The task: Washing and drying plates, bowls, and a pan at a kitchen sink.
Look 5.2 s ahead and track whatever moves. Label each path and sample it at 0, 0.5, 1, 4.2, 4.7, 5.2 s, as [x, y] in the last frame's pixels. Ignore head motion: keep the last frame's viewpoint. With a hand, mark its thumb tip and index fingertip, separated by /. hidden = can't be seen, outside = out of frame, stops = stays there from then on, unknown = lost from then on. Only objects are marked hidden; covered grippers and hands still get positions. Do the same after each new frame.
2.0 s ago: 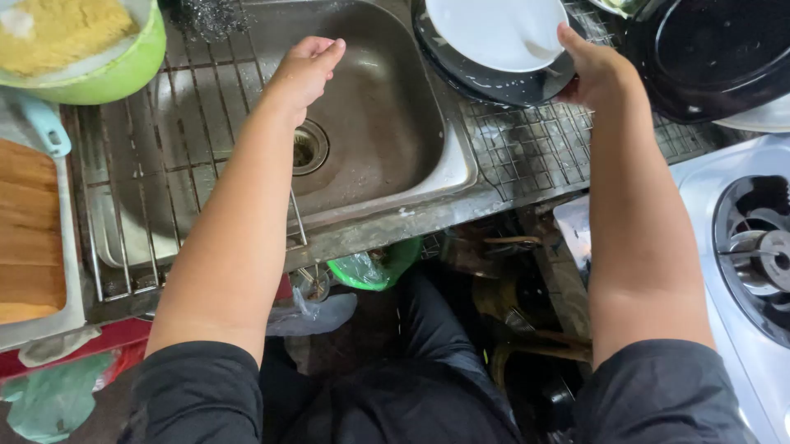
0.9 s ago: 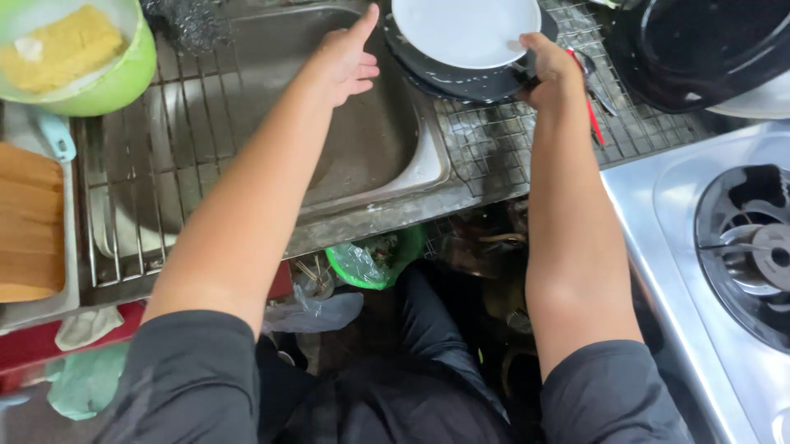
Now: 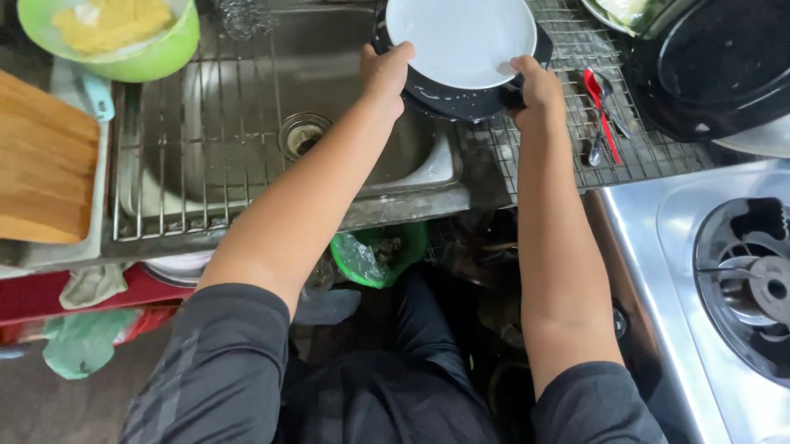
small white plate: [460, 33] [359, 44] [240, 108] [315, 36] [333, 51] [343, 58]
black squarish plate: [462, 67] [363, 82] [241, 147] [187, 170] stops
left hand: [411, 51]/[378, 44] [308, 74]/[283, 67] [184, 152]/[162, 133] [250, 17]/outside [277, 12]/outside [288, 13]/[296, 10]
right hand: [516, 59]/[521, 57] [428, 70]/[434, 62] [322, 122]/[335, 113] unknown

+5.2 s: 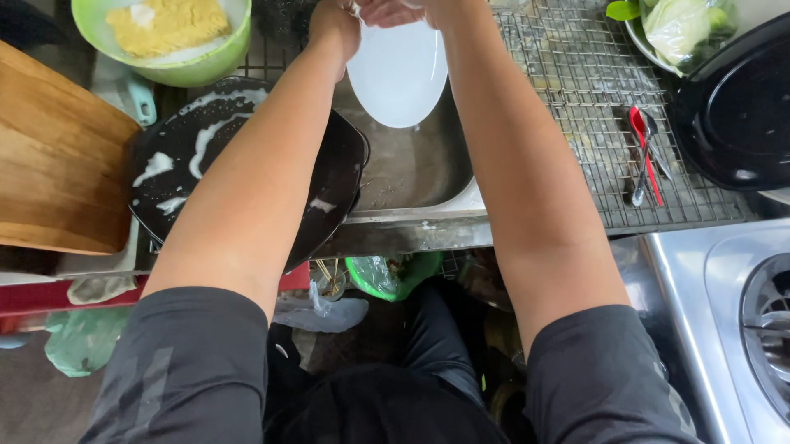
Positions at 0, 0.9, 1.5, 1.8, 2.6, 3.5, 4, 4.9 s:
small white plate: [396, 64] [394, 50] [393, 58] [392, 60] [389, 61] [416, 45] [419, 53] [386, 44]
left hand: [349, 16]/[357, 14] outside outside/[338, 3] outside/[340, 6] outside/[342, 6] [342, 28]/[350, 16] outside/[352, 6] outside

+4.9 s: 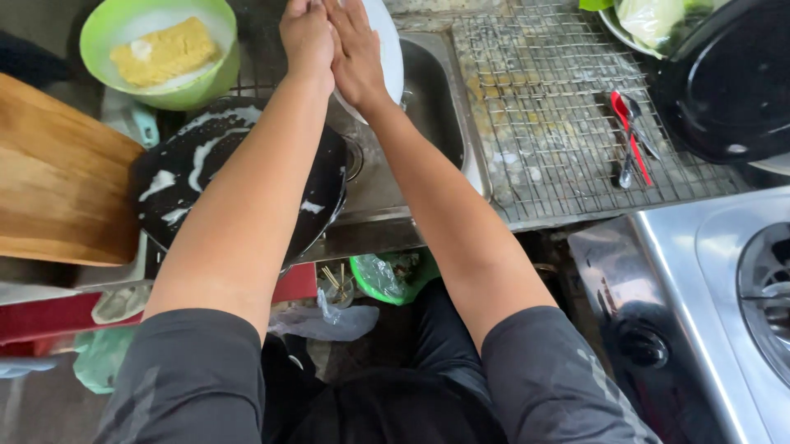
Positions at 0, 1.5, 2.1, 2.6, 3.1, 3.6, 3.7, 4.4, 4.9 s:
small white plate: [368, 57] [378, 70] [371, 69] [434, 64] [563, 61] [569, 78] stops
black squarish plate: [239, 183] [239, 183] [239, 183] [239, 183] [250, 205] [256, 211] [260, 211] [328, 187] [403, 94]
left hand: outside [342, 12]/[352, 22] [320, 8]/[328, 34] [327, 48]/[318, 41] [173, 167]/[169, 161] [168, 178]/[167, 168] [169, 180]/[169, 169] [226, 147]/[221, 162] [312, 59]/[314, 58]
right hand: [329, 28]/outside [366, 86]/[353, 60] [395, 64]/[425, 44] [487, 22]/[495, 16] [617, 80]/[627, 66] [533, 91]/[553, 75] [449, 112]/[446, 108] [421, 136]/[428, 105] [477, 80]/[475, 58]

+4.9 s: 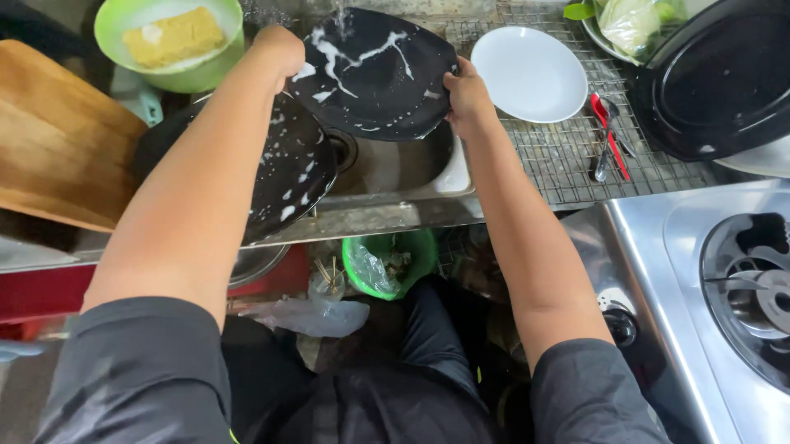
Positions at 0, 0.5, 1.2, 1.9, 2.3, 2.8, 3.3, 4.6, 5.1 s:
black squarish plate: [368, 74] [371, 71] [394, 63] [385, 61] [374, 77] [365, 67] [362, 60] [357, 85] [357, 92]
left hand: [294, 49]/[297, 49] [306, 27]/[310, 16] [322, 55]/[323, 39] outside/[321, 3] [322, 29]/[322, 25] [328, 19]/[330, 5] [321, 20]/[320, 4] [322, 30]/[320, 24] [323, 39]/[318, 30]
right hand: [445, 74]/[443, 55] [426, 82]/[430, 79] [451, 48]/[477, 16] [476, 72]/[435, 88] [428, 106]/[429, 89] [344, 41]/[347, 7] [331, 41]/[346, 4] unknown

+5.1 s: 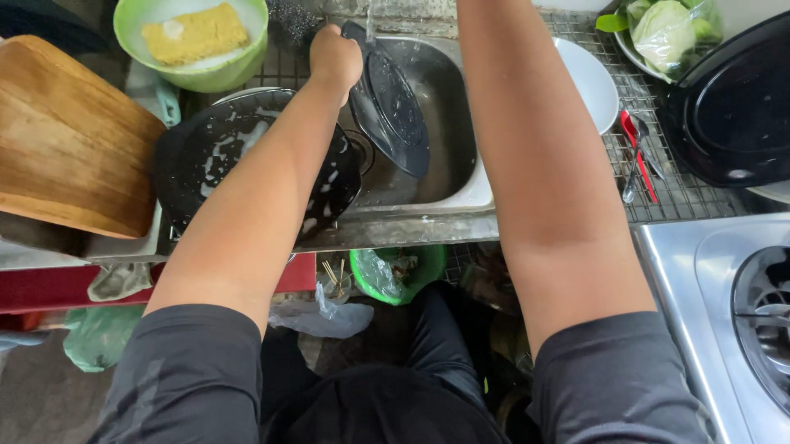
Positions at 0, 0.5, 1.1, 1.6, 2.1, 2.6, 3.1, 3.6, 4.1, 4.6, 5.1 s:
black squarish plate: [385, 101] [383, 90] [389, 75] [420, 66] [404, 66] [376, 78] [363, 66] [436, 71] [557, 49] [566, 72] [565, 78]
black squarish plate: [257, 170] [257, 170] [257, 170] [257, 170] [257, 170] [257, 170] [257, 170] [257, 170] [270, 181] [272, 174] [275, 171]
left hand: [352, 41]/[345, 32] [352, 34]/[352, 26] [338, 12]/[336, 5] [345, 12]/[331, 9] outside/[376, 15] [332, 10]/[344, 31] outside/[308, 15] [315, 67]/[302, 74] [222, 147]/[203, 133] [194, 151]/[181, 136] [209, 149]/[179, 135]

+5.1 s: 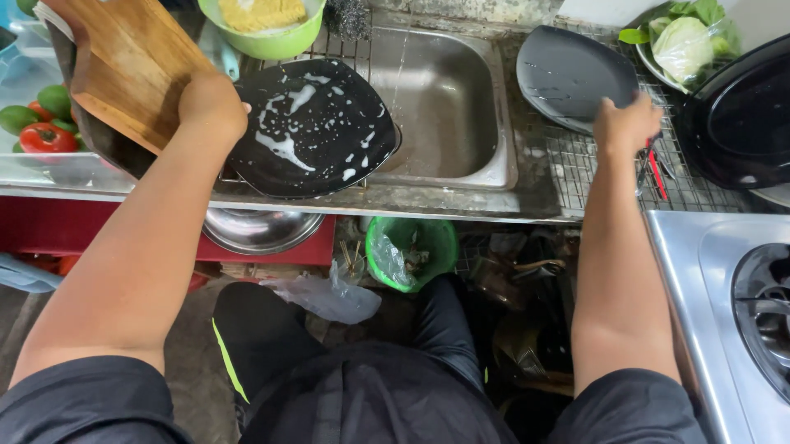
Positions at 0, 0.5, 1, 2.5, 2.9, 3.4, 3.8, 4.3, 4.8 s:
black squarish plate: [576, 79] [576, 98] stops
black squarish plate: [309, 128] [309, 122] [396, 90] [433, 80] [434, 76] [424, 85] [416, 72] [414, 55] [405, 52]
left hand: [248, 109]/[224, 94] [237, 92]/[220, 75] [319, 52]/[316, 36] [351, 32]/[364, 42] [347, 47]/[362, 57] [354, 25]/[359, 36] [360, 40]/[359, 19] [360, 37]/[358, 12] [343, 24]/[336, 2]
right hand: [604, 105]/[632, 97] [404, 127]/[408, 116] [469, 103]/[482, 85] [486, 92]/[497, 73] [503, 83]/[499, 69] [449, 76]/[452, 50] [399, 46]/[415, 19] [387, 43]/[399, 11] [455, 61]/[476, 43]

